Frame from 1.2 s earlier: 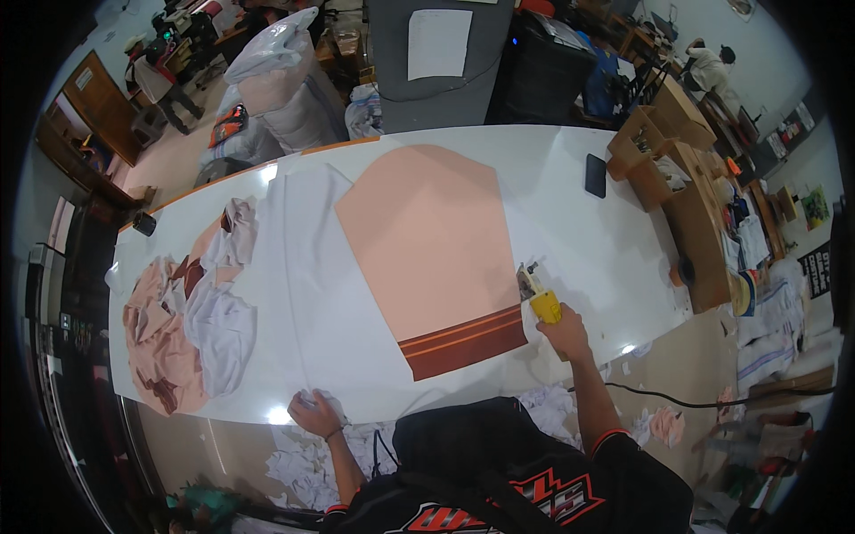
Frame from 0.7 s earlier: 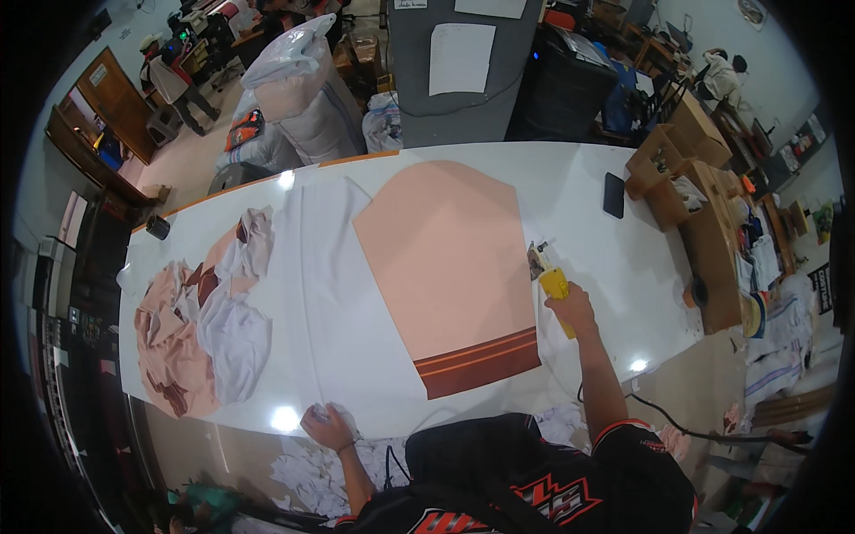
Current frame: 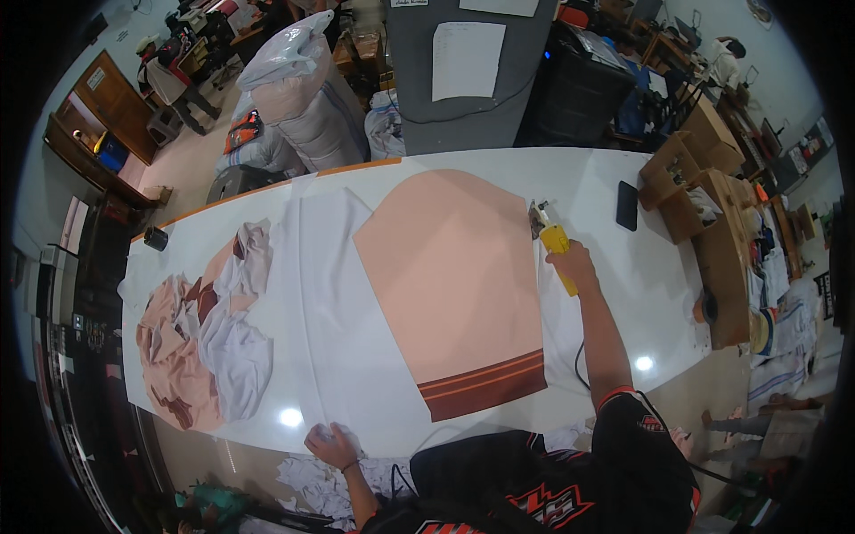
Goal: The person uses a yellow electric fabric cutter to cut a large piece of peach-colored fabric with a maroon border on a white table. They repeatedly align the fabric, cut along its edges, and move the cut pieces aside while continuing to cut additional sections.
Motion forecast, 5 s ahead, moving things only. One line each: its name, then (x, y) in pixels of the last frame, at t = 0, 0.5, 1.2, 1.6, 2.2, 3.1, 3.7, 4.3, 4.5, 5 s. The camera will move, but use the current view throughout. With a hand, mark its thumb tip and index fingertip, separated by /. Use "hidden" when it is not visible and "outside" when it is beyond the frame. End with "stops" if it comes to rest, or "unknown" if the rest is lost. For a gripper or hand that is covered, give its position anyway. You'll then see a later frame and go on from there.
yellow electric fabric cutter: (552, 236) (543, 206) (592, 330) (601, 392) (566, 373) (491, 461) (488, 447) (497, 428) (496, 421) (473, 389)
narrow white fabric strip: (561, 334) (561, 334) (570, 373) (574, 428) (572, 421) (570, 413) stops
left hand: (332, 427)/(317, 428) (334, 429)/(319, 430) (338, 424)/(323, 425) (341, 425)/(327, 419) (368, 444)/(358, 438) (357, 425)/(338, 410) stops
right hand: (549, 261)/(564, 250) (539, 227)/(554, 221) (591, 343)/(587, 344) (597, 407)/(598, 400) (562, 396)/(568, 389) (483, 479)/(506, 470) (478, 466)/(502, 457) (491, 451)/(513, 433) (492, 443)/(513, 425) (469, 411)/(492, 393)

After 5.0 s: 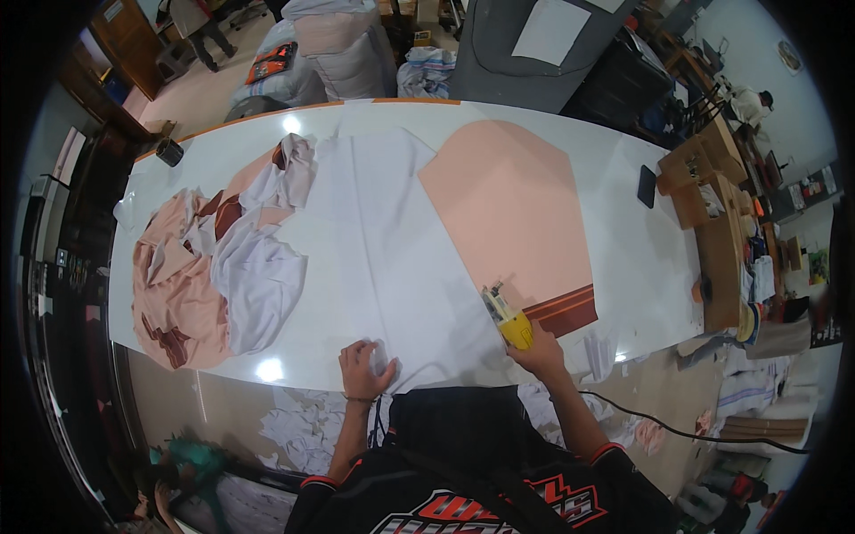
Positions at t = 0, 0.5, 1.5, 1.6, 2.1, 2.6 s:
yellow electric fabric cutter: (513, 324) (491, 274) (447, 187) (446, 183) (542, 234) (646, 300)
large white fabric offcut: (401, 256) (401, 256) (401, 256) (401, 256) (394, 250) (389, 283)
left hand: (392, 361)/(376, 344) (394, 362)/(378, 345) (399, 363)/(382, 349) (399, 362)/(381, 347) (385, 306)/(366, 281) (361, 346)/(357, 335)
right hand: (510, 346)/(530, 330) (492, 299)/(511, 282) (448, 211)/(467, 194) (447, 207)/(465, 191) (547, 255)/(548, 251) (648, 298)/(640, 303)

